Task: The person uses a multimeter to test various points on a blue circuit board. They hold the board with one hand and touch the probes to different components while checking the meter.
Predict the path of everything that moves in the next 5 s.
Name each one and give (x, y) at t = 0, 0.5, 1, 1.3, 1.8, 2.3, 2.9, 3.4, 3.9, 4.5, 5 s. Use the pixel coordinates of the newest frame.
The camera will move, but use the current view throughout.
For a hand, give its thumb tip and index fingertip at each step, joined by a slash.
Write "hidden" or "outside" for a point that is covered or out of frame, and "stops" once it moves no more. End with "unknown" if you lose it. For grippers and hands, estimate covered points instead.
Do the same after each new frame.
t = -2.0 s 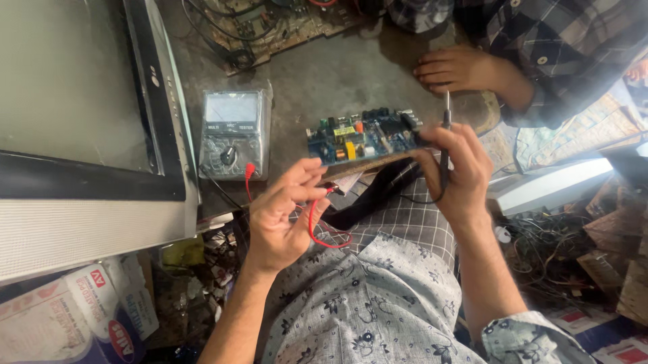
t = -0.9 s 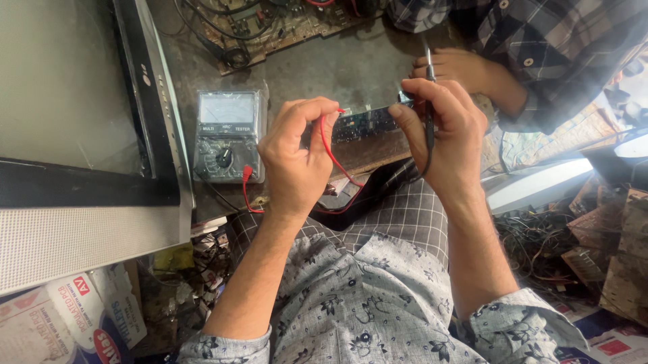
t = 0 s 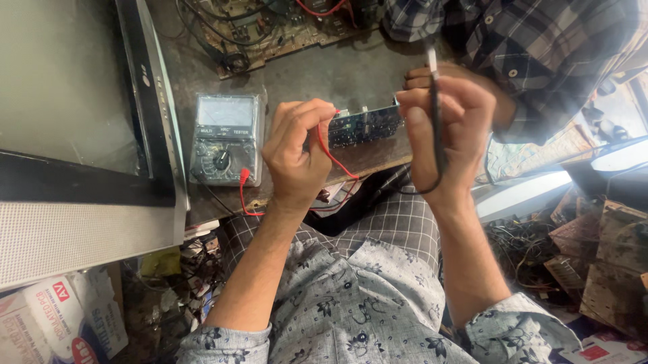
blue circuit board: (364, 125) (355, 128) (353, 130) (354, 130) (355, 131) (370, 143) (343, 146) stops
red test lead wire: (332, 160) (341, 167) (343, 169) (348, 169) (347, 167) (329, 192) (324, 216) (308, 210) (313, 213) stops
black multimeter probe: (436, 113) (412, 138) (404, 137) (410, 136) (410, 138) (432, 166) (409, 191) hidden hidden hidden hidden
left hand: (328, 113)/(328, 111) (332, 116)/(330, 113) (334, 116)/(332, 112) (341, 118)/(338, 112) (340, 118)/(338, 111) (330, 149)/(328, 145) (330, 184)/(328, 182) (305, 169)/(303, 165) (315, 171)/(313, 166) stops
right hand: (419, 107)/(438, 83) (381, 126)/(383, 112) (373, 128)/(374, 116) (379, 126)/(380, 113) (384, 130)/(384, 118) (403, 150)/(428, 130) (397, 175)/(405, 166) (558, 281)/(539, 268) outside unknown

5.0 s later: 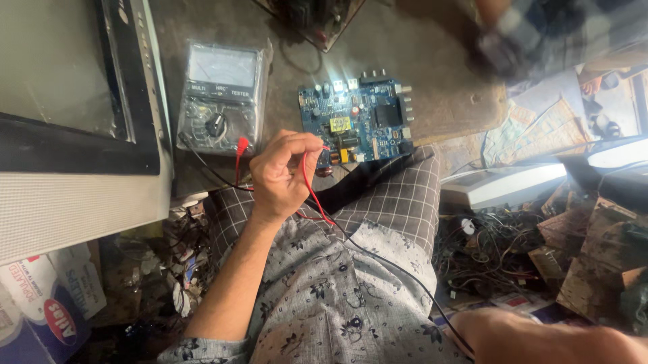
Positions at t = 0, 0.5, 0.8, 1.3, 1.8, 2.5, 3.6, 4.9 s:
blue circuit board: (354, 119) (354, 119) (354, 119) (354, 119) (350, 124) (350, 118) (349, 112) (349, 97)
red test lead wire: (312, 195) (308, 196) (309, 196) (309, 196) (304, 203) (308, 157) (318, 151) (330, 178)
black multimeter probe: hidden hidden hidden (439, 223) (429, 204) (389, 226) (377, 217) (404, 226)
left hand: (317, 146)/(318, 142) (317, 150)/(315, 146) (316, 150)/(315, 147) (317, 152)/(316, 148) (310, 168)/(308, 162) (310, 121)/(309, 115) (322, 115)/(322, 109) (338, 148)/(337, 127)

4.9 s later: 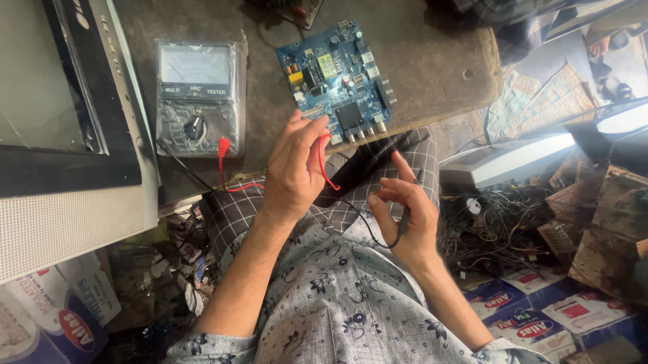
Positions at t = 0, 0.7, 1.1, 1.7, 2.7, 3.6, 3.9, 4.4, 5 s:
red test lead wire: (324, 170) (328, 177) (340, 188) (351, 190) stops
black multimeter probe: (405, 212) (402, 211) (402, 207) (412, 166) (392, 166) (401, 165) (393, 166) (403, 164) (407, 163)
left hand: (330, 138)/(325, 117) (333, 143)/(335, 128) (338, 159)/(335, 159) (344, 163)/(342, 160) (347, 158)/(342, 161) stops
right hand: (372, 199)/(385, 184) (370, 198)/(381, 182) (368, 198)/(379, 183) (392, 153)/(398, 142) (380, 162)/(382, 159) (385, 158)/(391, 157) (381, 160)/(385, 157) (387, 157)/(392, 154) (394, 155)/(398, 156)

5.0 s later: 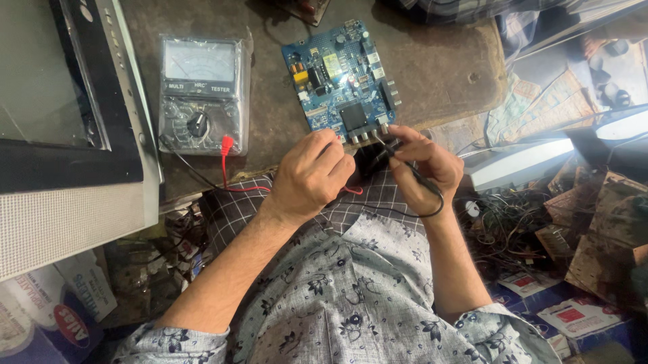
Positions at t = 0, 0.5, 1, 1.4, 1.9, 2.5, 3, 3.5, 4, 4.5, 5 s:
blue circuit board: (339, 83) (339, 83) (339, 83) (339, 83) (339, 83) (334, 80) (351, 95) stops
red test lead wire: (352, 190) (352, 191) (361, 220) (358, 222) (365, 222) (369, 222) (366, 226) (380, 222) (353, 232) (346, 230) (327, 212)
black multimeter probe: (408, 165) (415, 162) (418, 189) (400, 197) (405, 206) (414, 207) (406, 205) (399, 193) (377, 193) (377, 197) (438, 176)
left hand: (348, 154)/(341, 162) (346, 156)/(340, 163) (377, 182)/(378, 183) (377, 206)/(375, 196) (374, 208)/(382, 201) (330, 148)/(347, 118) (304, 146)/(318, 134) (345, 191)/(353, 175) (366, 210)/(369, 198) (357, 207)/(360, 198) (341, 182)/(336, 172)
right hand: (396, 157)/(400, 158) (400, 155)/(406, 155) (391, 188)/(399, 173) (383, 205)/(385, 191) (386, 210)/(387, 206) (395, 207)/(395, 205) (389, 210)/(389, 209) (395, 202)/(387, 203) (367, 205)/(365, 208) (372, 204)/(364, 205) (421, 155)/(414, 134)

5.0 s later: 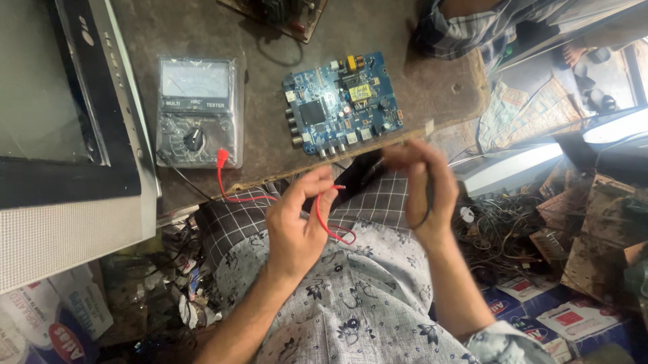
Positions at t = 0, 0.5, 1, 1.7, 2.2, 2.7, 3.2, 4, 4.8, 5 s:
blue circuit board: (342, 103) (338, 97) (334, 100) (332, 103) (318, 98) (322, 102) stops
red test lead wire: (322, 220) (324, 206) (318, 183) (312, 147) (303, 156) (316, 163) (313, 167) (318, 168) stops
black multimeter probe: (429, 182) (410, 136) (405, 148) (346, 189) (354, 184) (363, 186) (363, 188) (366, 189) (372, 189) (372, 189)
left hand: (335, 191)/(329, 181) (335, 173)/(330, 166) (327, 151)/(321, 144) (319, 114)/(312, 108) (308, 128)/(303, 124) (320, 135)/(316, 130) (317, 141)/(311, 135) (326, 142)/(318, 135) stops
right hand: (412, 163)/(404, 142) (390, 132)/(392, 110) (383, 145)/(383, 126) (326, 202)/(325, 179) (325, 183)/(332, 166) (335, 192)/(344, 178) (332, 193)/(342, 180) (336, 195)/(345, 182) (341, 193)/(351, 177) (341, 193)/(351, 177)

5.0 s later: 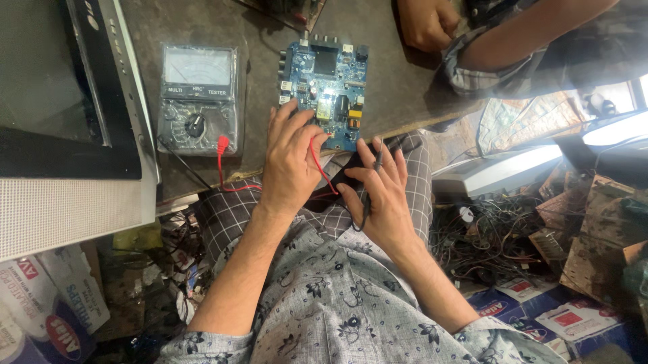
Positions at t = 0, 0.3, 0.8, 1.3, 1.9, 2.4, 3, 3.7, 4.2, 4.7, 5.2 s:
red test lead wire: (318, 166) (321, 168) (322, 167) (329, 201) (342, 182) (332, 143) (242, 188) (241, 188) (245, 186) (255, 189) (258, 190)
black multimeter probe: (372, 184) (380, 182) (366, 172) (394, 182) (400, 186) (395, 187) (391, 188) (393, 186) (402, 178) (416, 177) (393, 179)
left hand: (326, 134)/(321, 132) (327, 137)/(320, 134) (327, 139)/(322, 130) (338, 180)/(345, 165) (345, 185)/(343, 175) (328, 149)/(327, 141) (328, 151)/(331, 134) (326, 157)/(332, 138) (339, 156)/(338, 140) (346, 159)/(342, 142) (345, 159)/(341, 144)
right hand: (341, 188)/(350, 172) (345, 183)/(354, 172) (338, 178)/(346, 169) (363, 178)/(373, 177) (359, 183)/(379, 193) (358, 180)/(375, 184) (355, 183)/(370, 187) (378, 193)/(377, 165) (380, 158)/(393, 156) (392, 163)/(399, 154) (375, 159)/(383, 152)

